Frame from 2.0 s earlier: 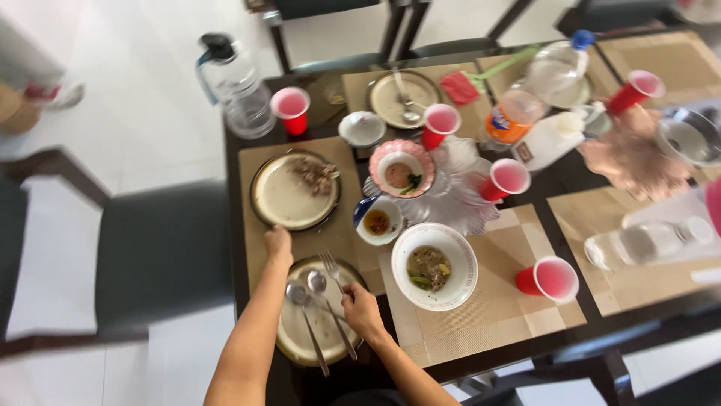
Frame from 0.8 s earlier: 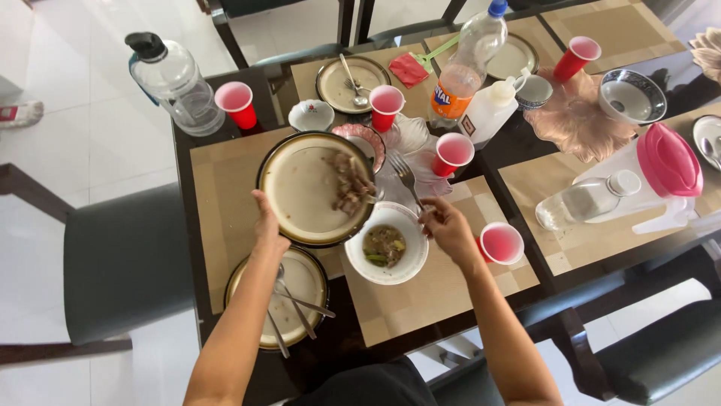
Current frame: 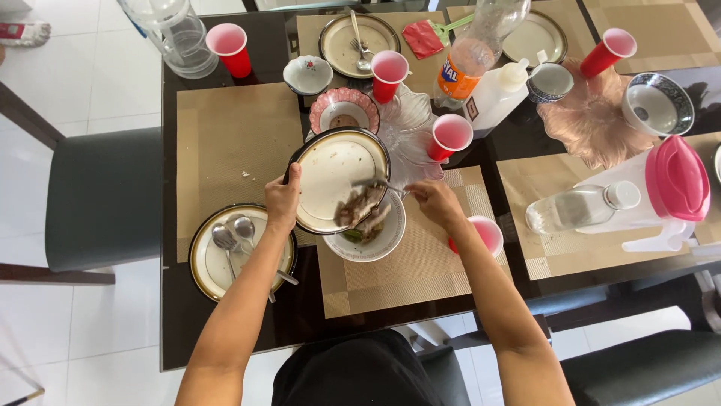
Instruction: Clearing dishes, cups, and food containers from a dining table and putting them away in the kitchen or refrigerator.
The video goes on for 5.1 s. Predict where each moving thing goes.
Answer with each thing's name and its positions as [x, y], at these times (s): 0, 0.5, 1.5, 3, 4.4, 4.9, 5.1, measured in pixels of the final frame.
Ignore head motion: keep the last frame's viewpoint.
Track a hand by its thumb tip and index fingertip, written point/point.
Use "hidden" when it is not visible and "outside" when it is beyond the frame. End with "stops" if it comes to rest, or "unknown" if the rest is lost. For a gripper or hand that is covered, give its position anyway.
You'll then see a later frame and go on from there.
cream dinner plate with dark gold rim: [338, 180] [347, 173] [286, 194] [228, 175] stops
metal fork: [384, 184] [366, 186] [324, 191] [326, 278] hidden hidden hidden
blue and white sauce dish: [283, 191] [283, 191] [283, 191] [283, 191] [325, 207] [297, 227] [297, 227]
pink scalloped bowl: [344, 114] [344, 114] [344, 114] [344, 114] [373, 145] [342, 166] [342, 166]
red plastic cup: [389, 74] [389, 74] [389, 74] [389, 74] [389, 74] [389, 74] [403, 55]
left hand: [295, 163]/[298, 191] [312, 162]/[310, 173] [231, 202]/[263, 199] [288, 191]/[271, 193] [294, 232]/[294, 222] [279, 205]/[270, 199] [304, 155]/[295, 145]
right hand: [414, 193]/[405, 186] [405, 189]/[396, 185] [359, 218]/[351, 208] [334, 287]/[337, 275] [392, 168]/[391, 163] [386, 144]/[402, 134] [386, 118]/[413, 85]

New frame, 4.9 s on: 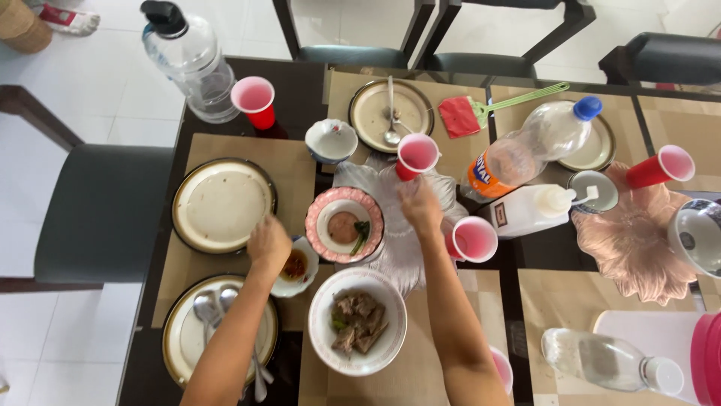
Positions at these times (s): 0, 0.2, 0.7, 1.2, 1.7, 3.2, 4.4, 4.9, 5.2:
cream dinner plate with dark gold rim: [391, 115] [391, 115] [391, 115] [391, 115] [379, 128] [356, 290] [360, 322] [358, 314] [365, 315]
metal fork: [401, 124] [401, 124] [401, 124] [401, 124] [401, 124] [397, 308] [363, 321] [398, 310] [412, 298]
metal spoon: [391, 113] [391, 113] [391, 113] [391, 113] [391, 113] [391, 113] [391, 113] [396, 275] [413, 255]
small white scalloped bowl: [331, 141] [331, 141] [320, 145] [286, 171] [309, 167] stops
red plastic cup: [416, 157] [411, 154] [382, 152] [326, 170] [354, 169] stops
left hand: [279, 229]/[271, 222] [312, 184]/[305, 171] [321, 178]/[321, 176] [294, 201]/[292, 202] [313, 161]/[309, 162] [295, 244]/[311, 254] [298, 252]/[317, 262] [310, 252]/[308, 280] [324, 259]/[314, 277]
right hand: [397, 188]/[416, 180] [400, 163]/[434, 135] [366, 172]/[395, 134] [315, 179]/[341, 139] [398, 162]/[398, 167] [433, 294]/[440, 295] [389, 275]/[377, 278] [439, 290]/[440, 284] [455, 293]/[448, 284]

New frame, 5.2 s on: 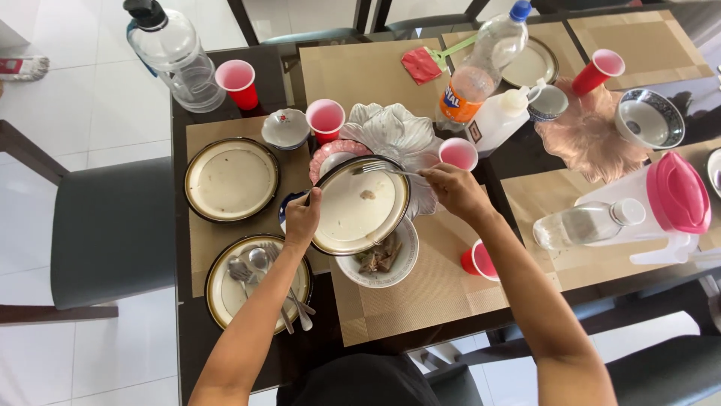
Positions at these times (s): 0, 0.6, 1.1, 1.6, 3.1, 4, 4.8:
cream dinner plate with dark gold rim: [358, 205] [368, 206] [370, 207] [359, 204] [275, 211] [184, 215] [333, 229]
metal fork: [389, 170] [389, 217] [387, 223] [405, 202] [290, 213] [276, 268] hidden
metal spoon: [389, 171] [389, 218] [386, 225] [402, 204] [260, 211] [246, 279] hidden
left hand: [316, 189]/[311, 213] [339, 193]/[325, 207] [343, 189]/[329, 202] [321, 187]/[311, 211] [210, 224]/[243, 226] [132, 259]/[162, 232] [262, 222]/[294, 221]
right hand: [427, 184]/[419, 177] [428, 216]/[418, 212] [427, 219]/[415, 216] [437, 222]/[435, 214] [308, 228]/[309, 221] [282, 301]/[287, 287] [438, 249]/[478, 221]

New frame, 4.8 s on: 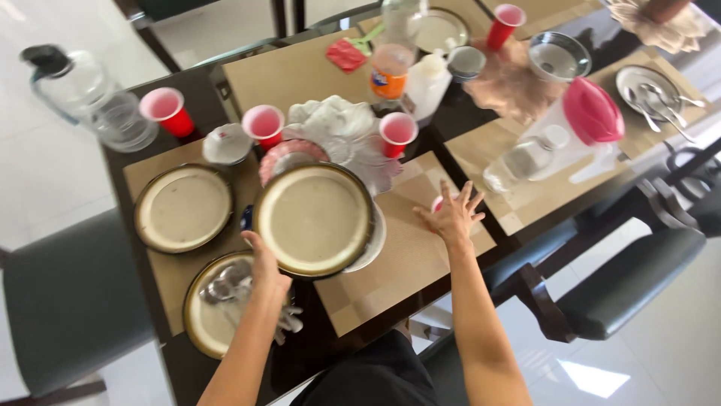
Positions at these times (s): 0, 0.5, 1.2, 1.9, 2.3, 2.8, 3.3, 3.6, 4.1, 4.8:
cream dinner plate with dark gold rim: [313, 220] [438, 232] [448, 221] [442, 189] stops
red plastic cup: [264, 126] [264, 126] [264, 126] [264, 126] [264, 126] [264, 126] [286, 99] [378, 104] [384, 102] [384, 102]
red plastic cup: [444, 209] [468, 168] [445, 148] [429, 145] [388, 142] [383, 144] [402, 142] [404, 143] [413, 122] [413, 122]
red plastic cup: [397, 133] [397, 133] [397, 133] [406, 125] [373, 149] [373, 130] stops
left hand: [241, 234]/[272, 226] [369, 233]/[383, 248] [384, 227]/[388, 242] [406, 161]/[375, 123] [366, 192]/[345, 149] [345, 130]/[305, 110] [299, 127]/[263, 95] [379, 147]/[371, 101] [348, 107]/[326, 97] [173, 123]/[177, 128]
right hand: [415, 213]/[444, 177] [459, 177]/[470, 142] [430, 170]/[432, 133] [416, 170]/[429, 128] [384, 171]/[383, 126] [385, 182]/[374, 128] [407, 176]/[394, 128] [406, 179]/[398, 128] [382, 150]/[387, 109] [363, 116]/[363, 99]

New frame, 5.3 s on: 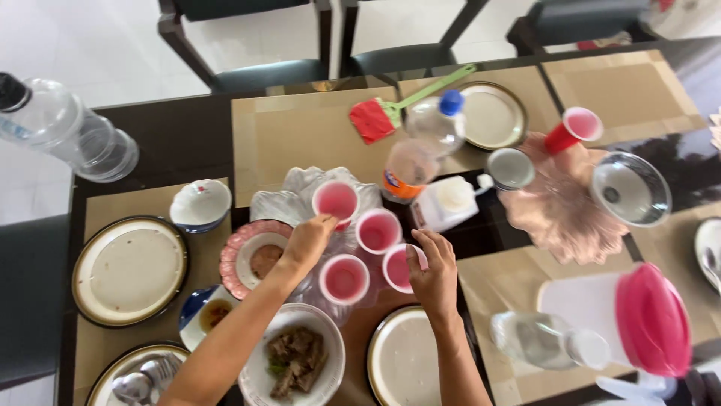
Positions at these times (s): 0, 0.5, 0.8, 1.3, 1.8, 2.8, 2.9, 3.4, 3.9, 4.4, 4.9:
red plastic cup: [336, 203] [348, 223] [348, 223] [348, 223] [348, 223] [348, 223] [348, 223] hidden hidden hidden hidden
white labelled squeeze bottle: [446, 203] [446, 203] [442, 203] [447, 211] [450, 206] [282, 253] [232, 283] outside outside hidden hidden
left hand: [330, 227]/[336, 225] [386, 212]/[376, 187] [443, 188]/[434, 169] [448, 195]/[443, 176] [452, 203]/[427, 176] [201, 246]/[247, 211] [148, 277]/[201, 235] outside outside unknown
right hand: [409, 247]/[415, 231] [470, 179]/[485, 165] [452, 177]/[453, 169] [452, 184]/[452, 177] [419, 230]/[461, 205] [288, 268]/[320, 201] [244, 292]/[270, 222] outside outside unknown

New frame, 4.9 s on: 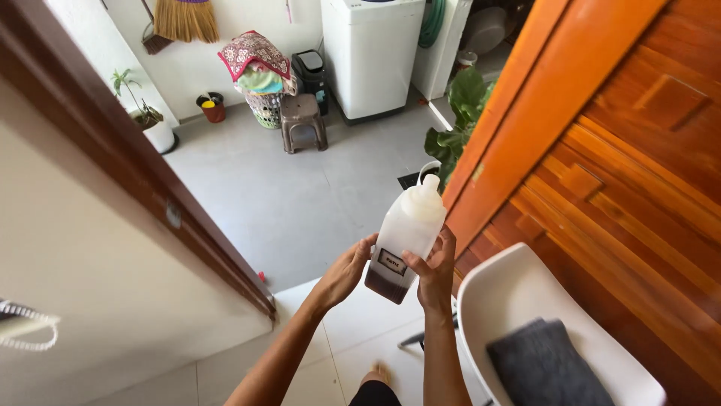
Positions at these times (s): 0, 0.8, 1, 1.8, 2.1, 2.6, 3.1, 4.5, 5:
white labelled squeeze bottle: [406, 240] [399, 159] [400, 143] [406, 139] [422, 137] [440, 142] [470, 130] [544, 114] [571, 122]
left hand: [365, 239]/[378, 233] [367, 137]/[384, 145] [369, 119]/[388, 131] [376, 111]/[395, 128] [395, 104]/[415, 125] [413, 113]/[429, 133] [445, 110]/[455, 130] [529, 132]/[529, 109] [567, 142]/[560, 115]
right hand: [407, 255]/[434, 220] [397, 166]/[414, 150] [398, 150]/[417, 135] [402, 143]/[422, 133] [419, 139]/[440, 134] [435, 146]/[458, 139] [468, 135]/[488, 127] [554, 174]/[564, 171] [529, 190]/[544, 176]

